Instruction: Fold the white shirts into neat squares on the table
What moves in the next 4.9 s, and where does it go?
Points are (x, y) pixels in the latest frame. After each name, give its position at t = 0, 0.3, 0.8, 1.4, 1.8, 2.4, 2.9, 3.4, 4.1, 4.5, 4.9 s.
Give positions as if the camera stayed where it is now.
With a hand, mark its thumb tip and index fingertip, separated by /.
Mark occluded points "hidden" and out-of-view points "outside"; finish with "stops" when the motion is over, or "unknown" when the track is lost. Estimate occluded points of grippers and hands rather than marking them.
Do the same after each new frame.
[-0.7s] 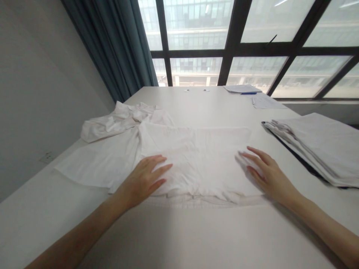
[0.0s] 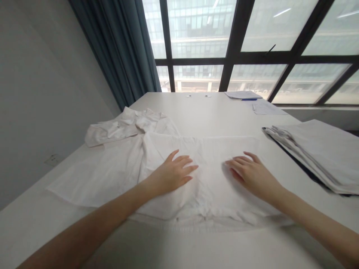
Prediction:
left hand: (191, 179)/(198, 169) (197, 170)/(198, 154) (161, 158)/(161, 146) (149, 136)/(153, 132) (153, 134)/(154, 132) (151, 136)/(154, 133) (146, 130)/(151, 127) (191, 156)/(193, 144) (171, 147)/(168, 139) (207, 149)/(205, 138) (170, 143)/(170, 135)
right hand: (232, 169)/(226, 168) (216, 171)/(208, 160) (242, 170)/(239, 157) (248, 136)/(246, 134) (249, 137)/(247, 133) (251, 137)/(249, 133) (248, 136)/(245, 132) (215, 149)/(212, 141) (236, 145)/(237, 138) stops

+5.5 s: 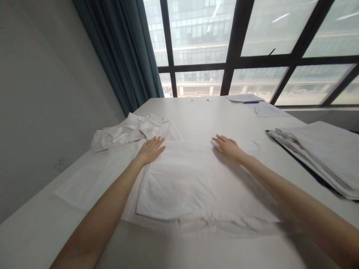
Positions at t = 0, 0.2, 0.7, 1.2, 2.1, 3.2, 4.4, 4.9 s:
left hand: (164, 147)/(163, 139) (163, 147)/(163, 139) (163, 147)/(163, 139) (158, 144)/(159, 139) (151, 140)/(149, 135) (157, 143)/(156, 131) (149, 143)/(155, 136) (158, 148)/(169, 141)
right hand: (216, 147)/(213, 140) (204, 151)/(201, 144) (237, 147)/(237, 139) (254, 144)/(254, 137) (256, 144)/(252, 136) (255, 144)/(251, 140) (256, 144)/(253, 140) (244, 143)/(241, 137)

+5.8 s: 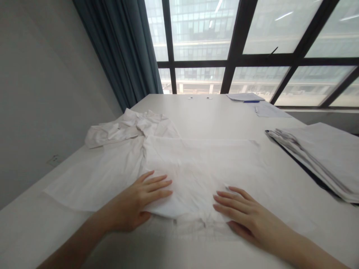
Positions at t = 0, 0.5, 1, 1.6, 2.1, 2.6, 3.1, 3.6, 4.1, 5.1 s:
left hand: (148, 209)/(173, 194) (148, 173)/(153, 169) (144, 172)/(151, 168) (145, 170)/(144, 159) (143, 171)/(147, 165) (174, 222)/(192, 211) (188, 193)/(198, 193) (202, 159)/(199, 146) (175, 150)/(172, 140) (161, 143)/(162, 136)
right hand: (228, 220)/(212, 208) (233, 222)/(217, 213) (235, 220)/(219, 212) (230, 221)/(217, 213) (234, 225)/(218, 216) (226, 208)/(214, 197) (222, 182)/(213, 183) (207, 155)/(204, 146) (235, 149)/(235, 141) (255, 153)/(266, 157)

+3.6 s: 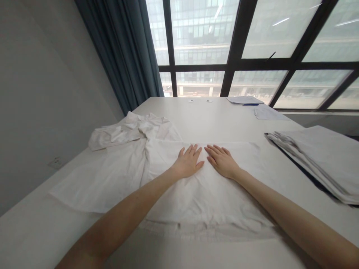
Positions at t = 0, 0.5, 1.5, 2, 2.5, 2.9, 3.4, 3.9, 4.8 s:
white folded shirt: (205, 183) (205, 183) (207, 181) (233, 174) (232, 172) (231, 171) (206, 175) (194, 169) (210, 159)
left hand: (203, 161)/(200, 148) (177, 152)/(174, 142) (163, 145)/(164, 139) (158, 142)/(159, 139) (164, 143)/(165, 139) (201, 183)/(209, 173) (165, 131)/(181, 138) (174, 143)/(171, 139) (178, 147)/(173, 152)
right hand: (208, 157)/(205, 149) (236, 152)/(235, 144) (255, 155)/(266, 159) (276, 142)/(279, 146) unknown

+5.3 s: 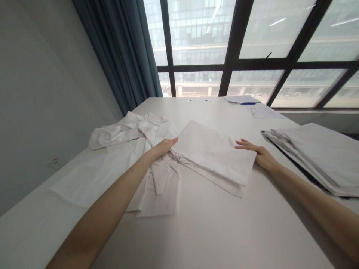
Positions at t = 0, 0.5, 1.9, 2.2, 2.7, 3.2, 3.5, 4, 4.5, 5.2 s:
white folded shirt: (213, 154) (208, 159) (207, 160) (207, 161) (207, 162) (208, 162) (206, 161) (206, 160) stops
left hand: (181, 139)/(179, 147) (177, 150)/(171, 158) (170, 155)/(171, 158) (170, 154)/(168, 163) (171, 154)/(170, 163) (170, 155)/(170, 162) (172, 159)/(170, 167) (173, 158)/(165, 169) (177, 175)/(177, 170) (176, 177)/(177, 175)
right hand: (243, 152)/(236, 148) (242, 158)/(230, 148) (242, 178)/(233, 169) (244, 181)/(229, 176) (242, 191)/(228, 183) (241, 206)/(230, 201) (242, 194)/(235, 193) (239, 186)/(233, 184) (239, 186)/(236, 183) (242, 180)/(236, 179)

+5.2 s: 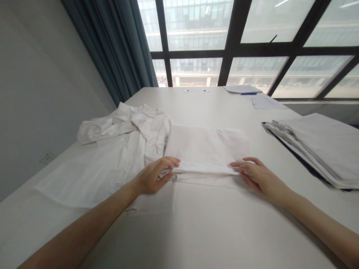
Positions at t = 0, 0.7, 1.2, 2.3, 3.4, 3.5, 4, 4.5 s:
left hand: (171, 173)/(173, 171) (176, 176)/(179, 175) (178, 178)/(178, 178) (173, 176)/(176, 177) (165, 171)/(165, 179) (164, 165)/(166, 172) (173, 162)/(172, 145) (173, 169)/(174, 155)
right hand: (242, 175)/(236, 174) (244, 173)/(237, 170) (242, 179)/(236, 178) (247, 171)/(239, 167) (239, 193)/(243, 193) (239, 192)/(243, 192) (245, 176)/(236, 173) (243, 177)/(242, 180)

